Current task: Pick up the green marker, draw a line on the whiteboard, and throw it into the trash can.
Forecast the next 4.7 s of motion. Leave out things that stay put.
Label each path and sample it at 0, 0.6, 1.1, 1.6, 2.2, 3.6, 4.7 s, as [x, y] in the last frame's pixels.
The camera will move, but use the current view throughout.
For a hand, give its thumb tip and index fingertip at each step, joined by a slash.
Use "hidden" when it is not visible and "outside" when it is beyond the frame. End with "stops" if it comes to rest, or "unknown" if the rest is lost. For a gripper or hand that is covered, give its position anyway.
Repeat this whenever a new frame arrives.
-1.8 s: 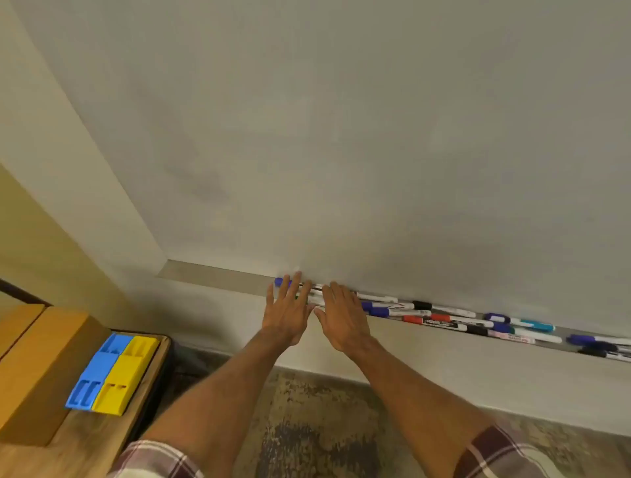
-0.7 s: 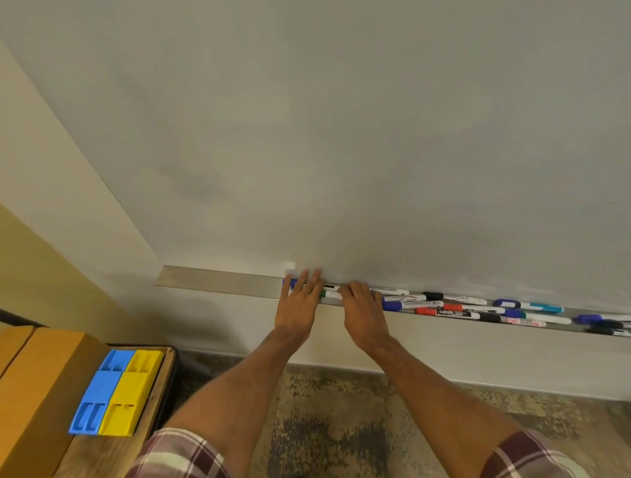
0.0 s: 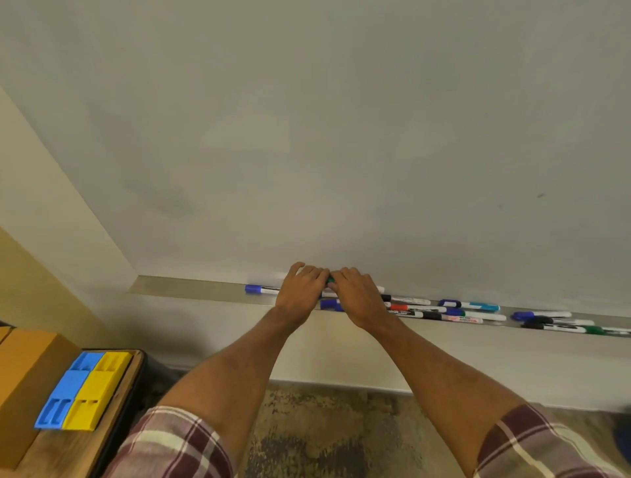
green marker: [345, 281] [413, 263] [466, 178] outside outside [624, 74] [538, 284]
left hand: [318, 294]/[323, 277] [375, 272]/[377, 265] [422, 164]/[424, 138] outside outside [563, 17]/outside [495, 273]/[496, 245]
right hand: [329, 293]/[328, 273] [390, 271]/[395, 262] [468, 185]/[472, 165] outside outside outside/[628, 40] [543, 289]/[534, 262]

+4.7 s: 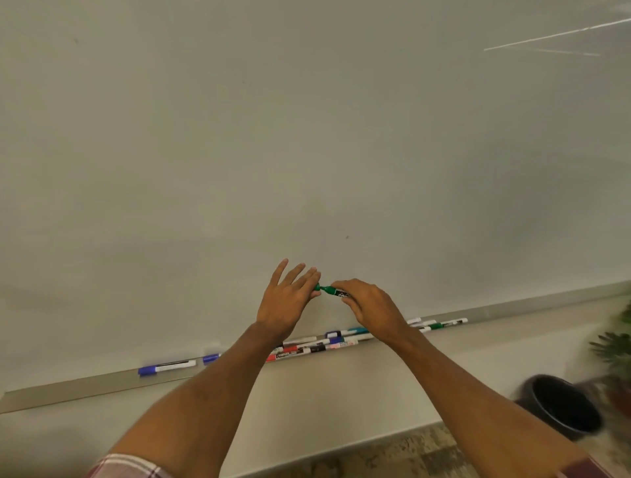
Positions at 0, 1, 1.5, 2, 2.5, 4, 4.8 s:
green marker: [344, 295] [475, 365] [530, 394] [577, 400] [603, 401] [549, 418] [549, 418]
left hand: [315, 293]/[314, 274] [502, 353]/[496, 352] [554, 359]/[548, 356] [580, 351]/[580, 332] [609, 347]/[606, 328] [583, 355]/[573, 341] [612, 320]/[604, 305]
right hand: [343, 296]/[334, 280] [520, 362]/[504, 349] [561, 376]/[550, 355] [587, 345]/[587, 338] [618, 347]/[617, 334] [611, 360]/[602, 352] [612, 320]/[612, 319]

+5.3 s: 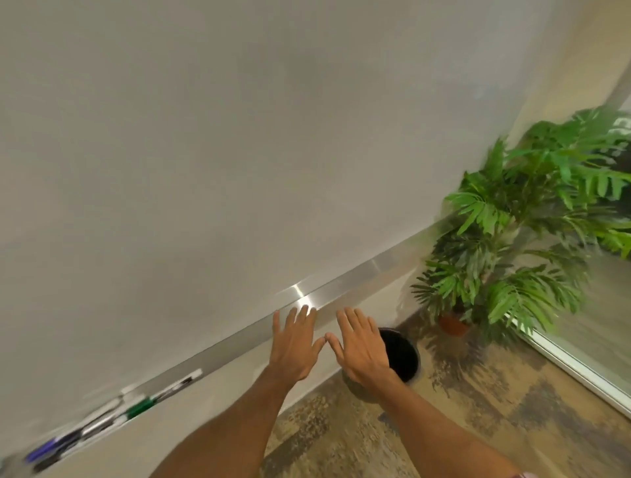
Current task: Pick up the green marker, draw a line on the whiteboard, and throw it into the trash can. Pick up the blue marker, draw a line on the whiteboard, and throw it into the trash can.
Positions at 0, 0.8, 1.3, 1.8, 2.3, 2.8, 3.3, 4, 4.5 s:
left hand: [325, 335]/[312, 305] outside/[92, 455] outside unknown
right hand: [328, 332]/[339, 309] outside/[131, 431] outside outside outside outside outside outside outside

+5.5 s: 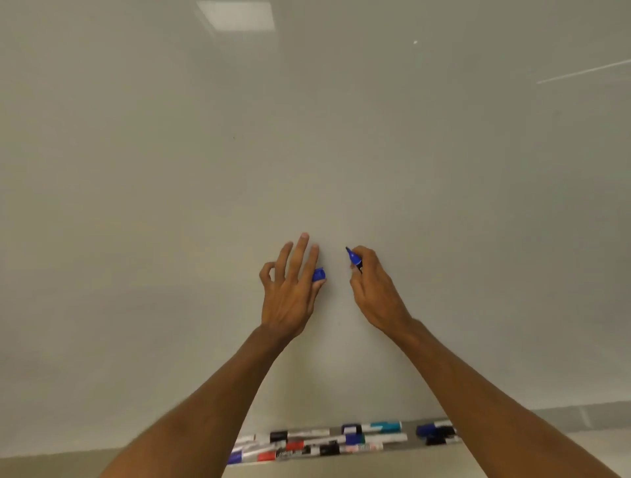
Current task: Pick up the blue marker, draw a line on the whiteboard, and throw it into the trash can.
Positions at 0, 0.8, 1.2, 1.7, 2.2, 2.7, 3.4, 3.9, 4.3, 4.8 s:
blue marker with black label: [358, 264] [411, 136] [410, 131] [421, 200] [407, 229] [399, 250] [393, 329] [496, 400] [604, 443] outside
left hand: [320, 277]/[311, 248] [344, 122]/[330, 82] [344, 122]/[330, 82] [344, 122]/[332, 83] [360, 165]/[355, 130] [359, 260]/[357, 230] [366, 337]/[364, 325] [457, 424]/[464, 411] [608, 465]/[619, 457] outside
right hand: [352, 271]/[353, 253] [396, 112]/[399, 101] [400, 112]/[406, 109] [418, 177]/[421, 180] [401, 218]/[410, 201] [400, 262]/[396, 243] [389, 345]/[382, 327] [512, 421]/[500, 403] outside outside

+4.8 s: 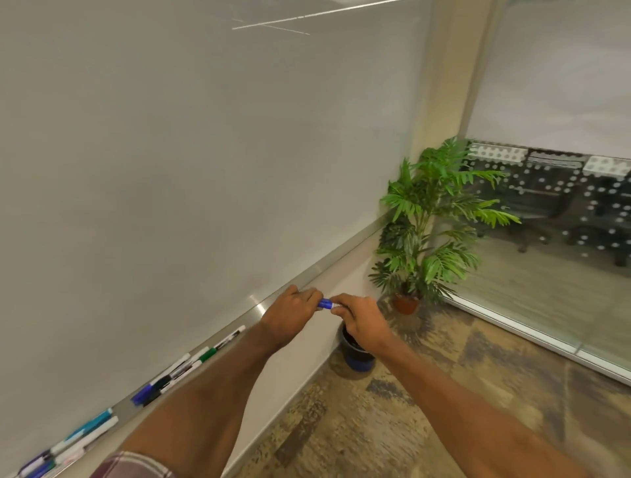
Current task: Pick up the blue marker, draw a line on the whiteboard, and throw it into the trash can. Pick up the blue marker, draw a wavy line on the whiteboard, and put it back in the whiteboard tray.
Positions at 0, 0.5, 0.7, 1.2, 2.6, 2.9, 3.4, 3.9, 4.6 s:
blue marker with black label: [337, 306] [367, 291] [371, 285] [388, 305] [364, 353] [364, 353] [364, 353] [364, 353] hidden
left hand: [309, 331]/[314, 313] [344, 269]/[344, 266] [347, 258]/[348, 254] [368, 267]/[362, 251] [363, 288]/[355, 278] [363, 280]/[356, 272] [365, 262]/[359, 253] [345, 258]/[331, 245] [308, 290]/[273, 292]
right hand: [332, 305]/[328, 300] [355, 266]/[353, 264] [356, 254]/[354, 254] [378, 267]/[374, 264] [377, 289]/[371, 287] [378, 280]/[371, 279] [365, 261]/[366, 259] [347, 251]/[344, 243] [304, 292]/[287, 281]

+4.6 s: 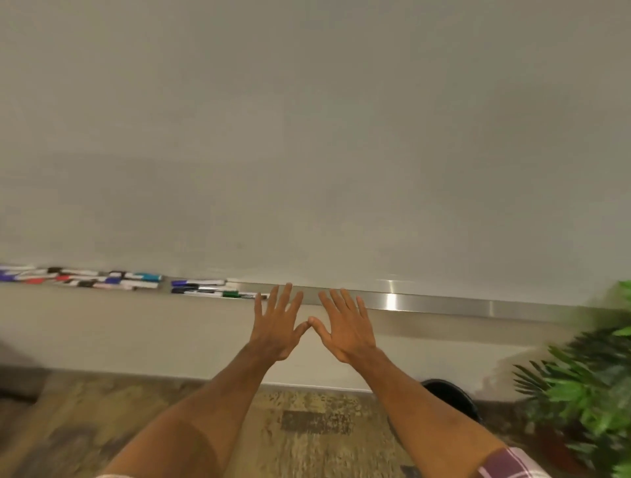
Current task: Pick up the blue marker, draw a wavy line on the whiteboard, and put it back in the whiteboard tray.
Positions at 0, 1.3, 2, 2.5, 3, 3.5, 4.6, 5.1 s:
blue marker with white barrel: [15, 268] [15, 268] [15, 268] [15, 268] [6, 273] outside [35, 247] [14, 127]
left hand: [312, 318]/[301, 288] outside outside outside outside outside outside outside
right hand: [313, 316]/[322, 290] outside outside outside outside outside outside/[11, 232] outside

